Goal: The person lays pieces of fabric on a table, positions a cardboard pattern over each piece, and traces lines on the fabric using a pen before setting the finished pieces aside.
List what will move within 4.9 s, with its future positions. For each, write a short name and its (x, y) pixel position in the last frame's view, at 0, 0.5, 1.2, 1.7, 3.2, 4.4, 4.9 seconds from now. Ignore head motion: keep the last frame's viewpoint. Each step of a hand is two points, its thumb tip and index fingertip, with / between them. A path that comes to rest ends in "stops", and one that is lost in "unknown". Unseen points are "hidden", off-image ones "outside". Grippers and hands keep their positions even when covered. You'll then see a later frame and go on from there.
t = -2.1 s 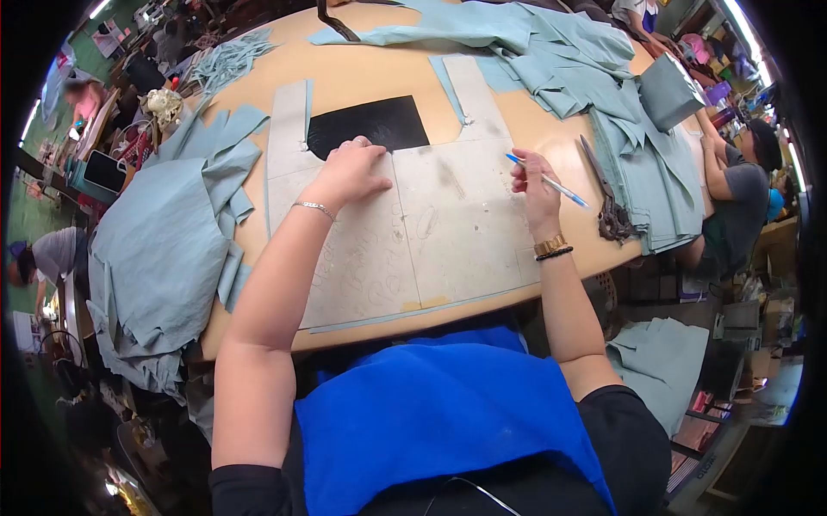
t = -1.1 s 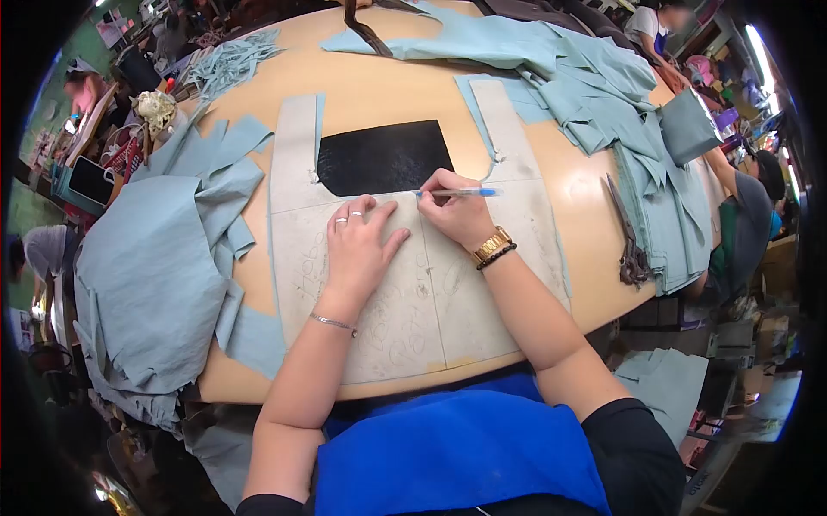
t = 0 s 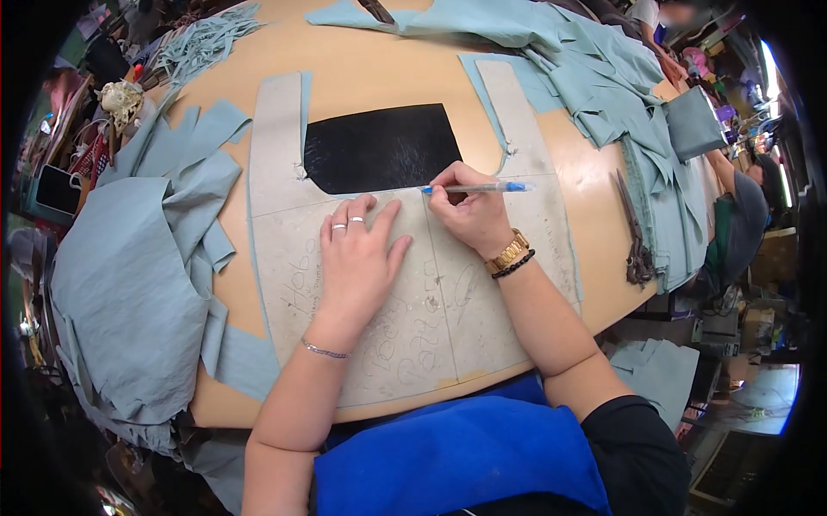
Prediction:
blue ballpoint pen: (476, 188) (471, 174) (502, 135) (554, 153) (549, 172) (576, 211) (574, 206)
left hand: (403, 240)/(393, 204) (393, 249)/(376, 208) (375, 258)/(331, 201) (375, 257)/(334, 202) (310, 229)/(285, 201) (306, 226)/(268, 193) (303, 225)/(267, 194)
right hand: (434, 188)/(440, 189) (435, 176)/(437, 171) (464, 132)/(463, 130) (521, 152)/(523, 156) (523, 142)/(516, 135) (546, 198)/(558, 185) (553, 188)/(561, 181)

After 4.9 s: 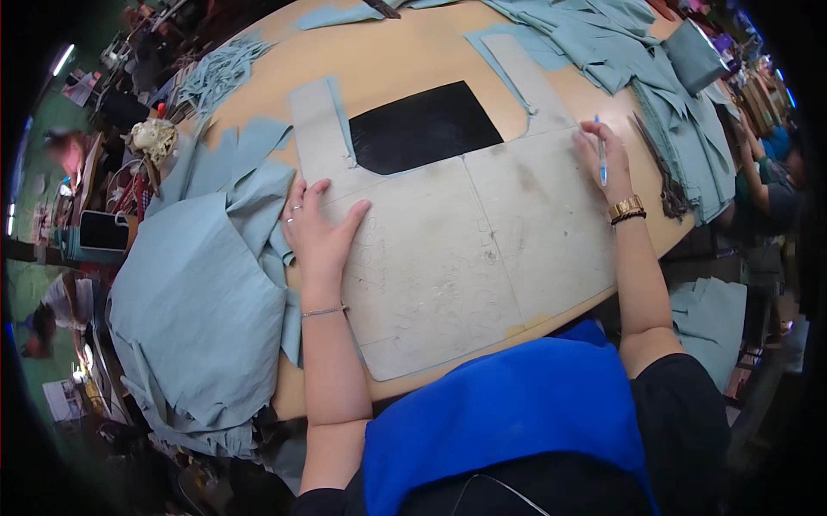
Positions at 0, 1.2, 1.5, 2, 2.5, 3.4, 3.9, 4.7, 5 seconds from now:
cardboard pattern: (486, 237) (464, 259) (464, 259) (464, 259) (500, 244) (614, 126) (665, 131) (549, 56) (618, 78)
blue ballpoint pen: (601, 151) (395, 130) (393, 132) (395, 126) (614, 201) (724, 205) (780, 260) hidden (718, 131)
light blue fabric piece: (487, 58) (487, 58) (487, 58) (487, 58) (487, 58) hidden hidden (469, 228) (365, 297)
left hand: (364, 206)/(324, 186) (364, 207)/(323, 187) (364, 207)/(322, 186) (362, 206)/(321, 187) (370, 208)/(328, 180) (390, 192)/(352, 180) (499, 128)/(481, 110) (356, 179)/(377, 159) (230, 359)/(260, 336)
right hand: (578, 137)/(584, 130) (364, 158)/(368, 153) (364, 160)/(368, 155) (368, 150)/(372, 148) (600, 194)/(608, 174) (715, 173)/(709, 162) (780, 207)/(781, 184) unknown

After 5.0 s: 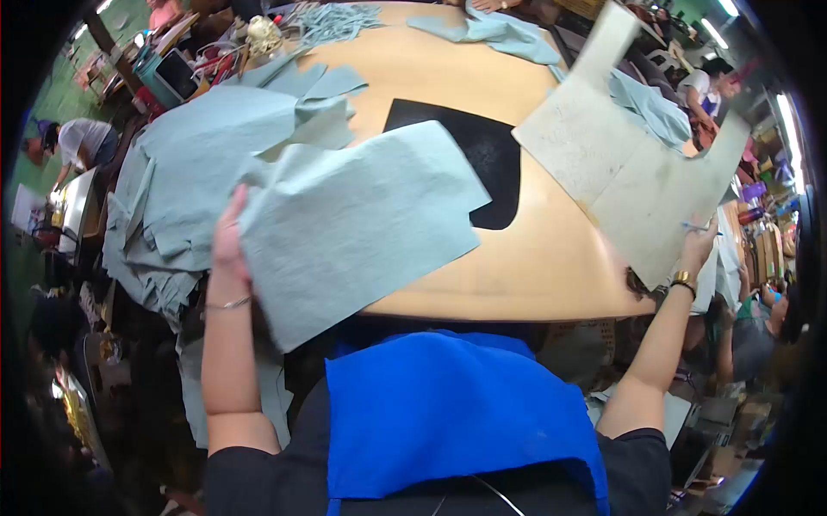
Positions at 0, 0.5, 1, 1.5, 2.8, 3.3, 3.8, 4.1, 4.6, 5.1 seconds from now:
cardboard pattern: (631, 168) (603, 183) stops
blue ballpoint pen: (699, 228) (493, 182) (502, 182) (486, 205) (530, 243) (555, 241) (477, 256) (614, 262) (608, 29) (593, 184)
light blue fabric piece: (355, 226) (139, 424) (112, 401) (216, 366) stops
light blue fabric piece: (200, 148) (200, 148) (200, 148) (200, 148) (232, 150) (395, 194) (405, 192) (444, 219) (492, 45) (489, 96)
left hand: (242, 186)/(277, 182) (86, 446)/(83, 424) (77, 413)/(78, 392) (199, 401)/(178, 408) (225, 173)/(223, 177) (436, 282)/(430, 243) (424, 264)/(433, 249) (318, 260)/(324, 243) outside (376, 153)/(392, 136)
right hand: (696, 209)/(706, 206) (470, 186)/(484, 153) (477, 181)/(498, 152) (461, 215)/(470, 182) (511, 242)/(522, 217) (539, 223)/(549, 207) (472, 251)/(462, 237) (584, 246)/(586, 226) (612, 22)/(602, 12) (587, 172)/(587, 163)

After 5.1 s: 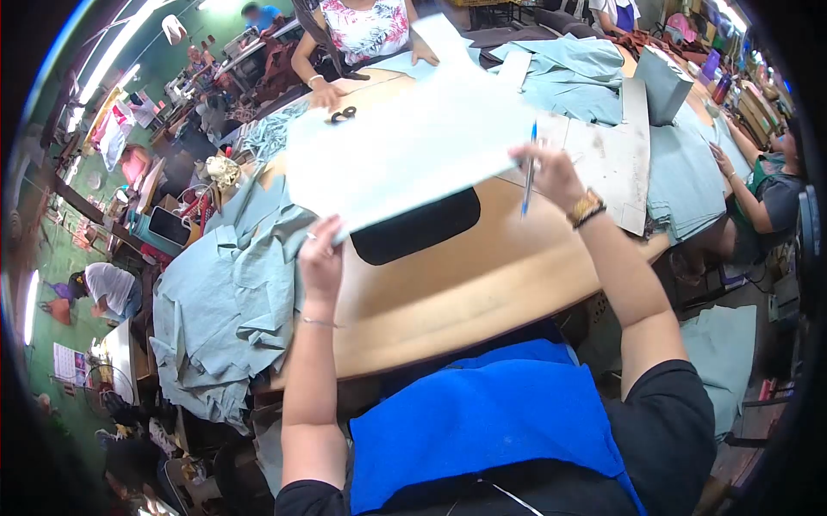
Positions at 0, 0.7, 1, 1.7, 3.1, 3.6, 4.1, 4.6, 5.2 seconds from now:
cardboard pattern: (594, 155) (594, 155) (574, 153) (504, 121) (448, 254) stops
blue ballpoint pen: (530, 169) hidden hidden (715, 34) (567, 227) (561, 224) (561, 219) (566, 229) (569, 223)
light blue fabric piece: (407, 144) (437, 254) (462, 131) stops
left hand: (338, 239)/(341, 221) (377, 343)/(385, 327) (382, 345)/(388, 330) (394, 276)/(400, 263) (354, 298)/(336, 283) (355, 295)/(335, 282) (348, 296)/(332, 282) stops
right hand: (519, 161)/(514, 154) (637, 184)/(657, 177) (643, 157)/(646, 163) outside (546, 231)/(553, 209) (543, 227)/(551, 207) (550, 221)/(554, 209) stops

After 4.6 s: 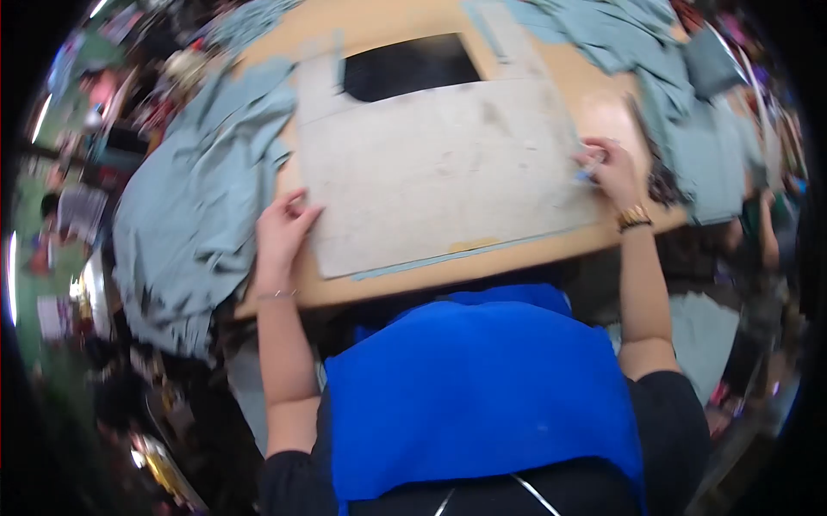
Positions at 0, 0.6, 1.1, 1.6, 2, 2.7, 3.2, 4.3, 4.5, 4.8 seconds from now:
blue ballpoint pen: (589, 168) (595, 163) (587, 116) (484, 78) (463, 85) (466, 80) (371, 69) (530, 45) (541, 56) (539, 57)
left hand: (318, 209)/(304, 193) (318, 212)/(300, 194) (415, 120)/(409, 90) (418, 126)/(413, 96) (419, 128)/(413, 108) (393, 137)/(375, 113) (388, 142)/(355, 116) stops
right hand: (577, 158)/(582, 145) (577, 153)/(581, 141) (571, 95)/(552, 97) (453, 83)/(454, 82) (438, 91)/(443, 92) (437, 86)/(441, 85) (345, 87)/(349, 86) (500, 45)/(500, 48) (516, 58)/(517, 61) (513, 60)/(516, 63)

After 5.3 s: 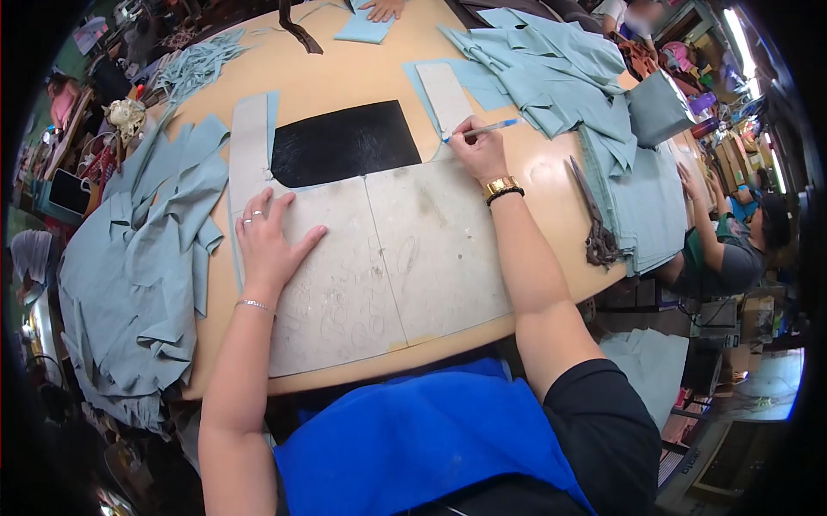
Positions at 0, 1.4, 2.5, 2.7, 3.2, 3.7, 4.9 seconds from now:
cardboard pattern: (381, 255) (572, 160) (570, 147) stops
blue ballpoint pen: (482, 129) (605, 234) (481, 205) (480, 202) (472, 203) (470, 206) (540, 210)
light blue fabric piece: (417, 90) (373, 254) (133, 500) (165, 507) (220, 503) stops
light blue fabric piece: (165, 264) (165, 264) (165, 264) (165, 264) (165, 264) (186, 254) (392, 165)
left hand: (320, 231)/(290, 199) (260, 253)/(240, 246) unknown
right hand: (454, 135)/(456, 137) (602, 193)/(611, 177) (453, 188)/(453, 168) (453, 187)/(453, 168) (450, 193)/(452, 175) (449, 194)/(451, 179) (522, 201)/(526, 183)

